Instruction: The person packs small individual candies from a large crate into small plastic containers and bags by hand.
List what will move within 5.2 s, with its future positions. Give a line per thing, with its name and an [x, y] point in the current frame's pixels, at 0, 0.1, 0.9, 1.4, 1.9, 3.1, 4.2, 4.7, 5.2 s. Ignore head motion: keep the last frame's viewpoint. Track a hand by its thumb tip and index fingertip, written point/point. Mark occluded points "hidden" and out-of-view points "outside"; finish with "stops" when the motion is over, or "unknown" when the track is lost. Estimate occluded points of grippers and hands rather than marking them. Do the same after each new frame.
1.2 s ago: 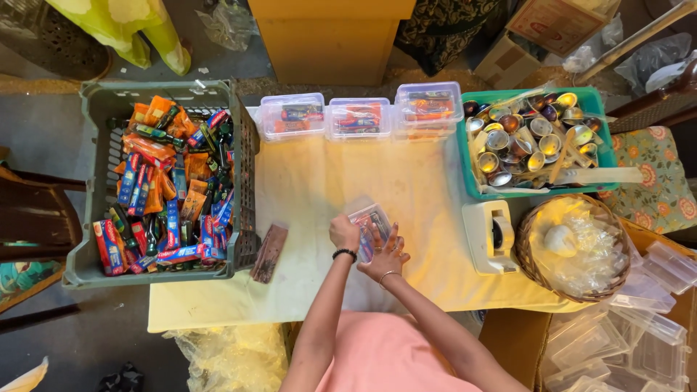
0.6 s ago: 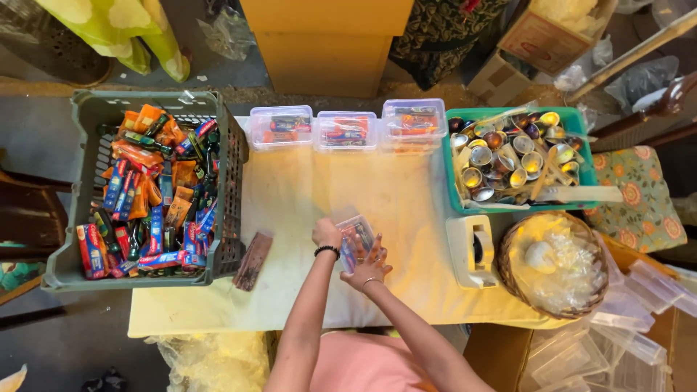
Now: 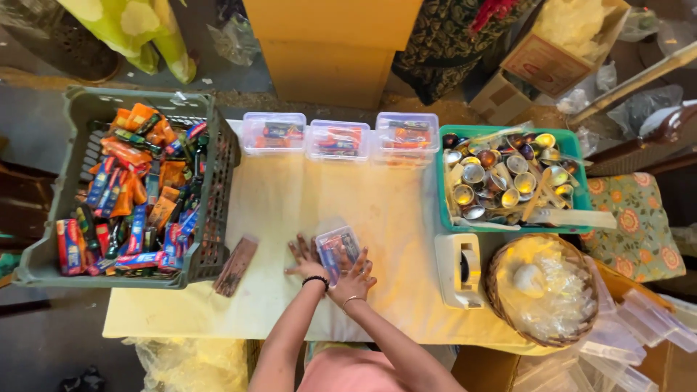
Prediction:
clear plastic container filled with candies: [338, 250] [337, 249] [337, 144] [343, 140] stops
bundle of flat brown packets: [235, 266] [235, 266] [235, 266] [235, 266] [242, 263] [320, 278] [341, 267] [336, 255] [321, 258]
dark green wrapped candy: hidden hidden hidden hidden hidden hidden [330, 282] [323, 279] [312, 265]
left hand: [319, 277]/[312, 233] [318, 286]/[311, 237] [319, 290]/[314, 236] [325, 297]/[315, 238] [283, 279]/[260, 260] [184, 163]/[182, 136] [323, 273]/[326, 293] [318, 271]/[326, 289] [315, 275]/[316, 270]
right hand: [325, 279]/[345, 245] [326, 277]/[344, 245] [360, 180]/[331, 136] [357, 158]/[329, 128] [354, 293]/[357, 269] [324, 273]/[328, 269] [341, 244]/[337, 240] [335, 236]/[329, 236] [322, 248]/[311, 248]

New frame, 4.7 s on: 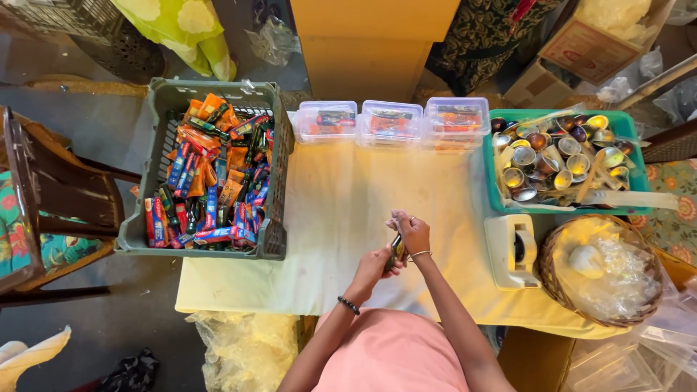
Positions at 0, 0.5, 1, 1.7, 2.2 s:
bundle of flat brown packets: [399, 232] [386, 234] [378, 235] [386, 229] [385, 246]
dark green wrapped candy: [393, 253] [382, 239] [382, 241] [394, 243] [399, 230]
left hand: [388, 245]/[396, 262] [386, 248]/[384, 245] [387, 256]/[382, 231] [396, 258]/[396, 241] [389, 251]/[376, 246]
right hand: [401, 212]/[393, 213] [393, 222]/[378, 224] [384, 234]/[380, 226] [396, 215]/[408, 199] [388, 224]/[390, 217]

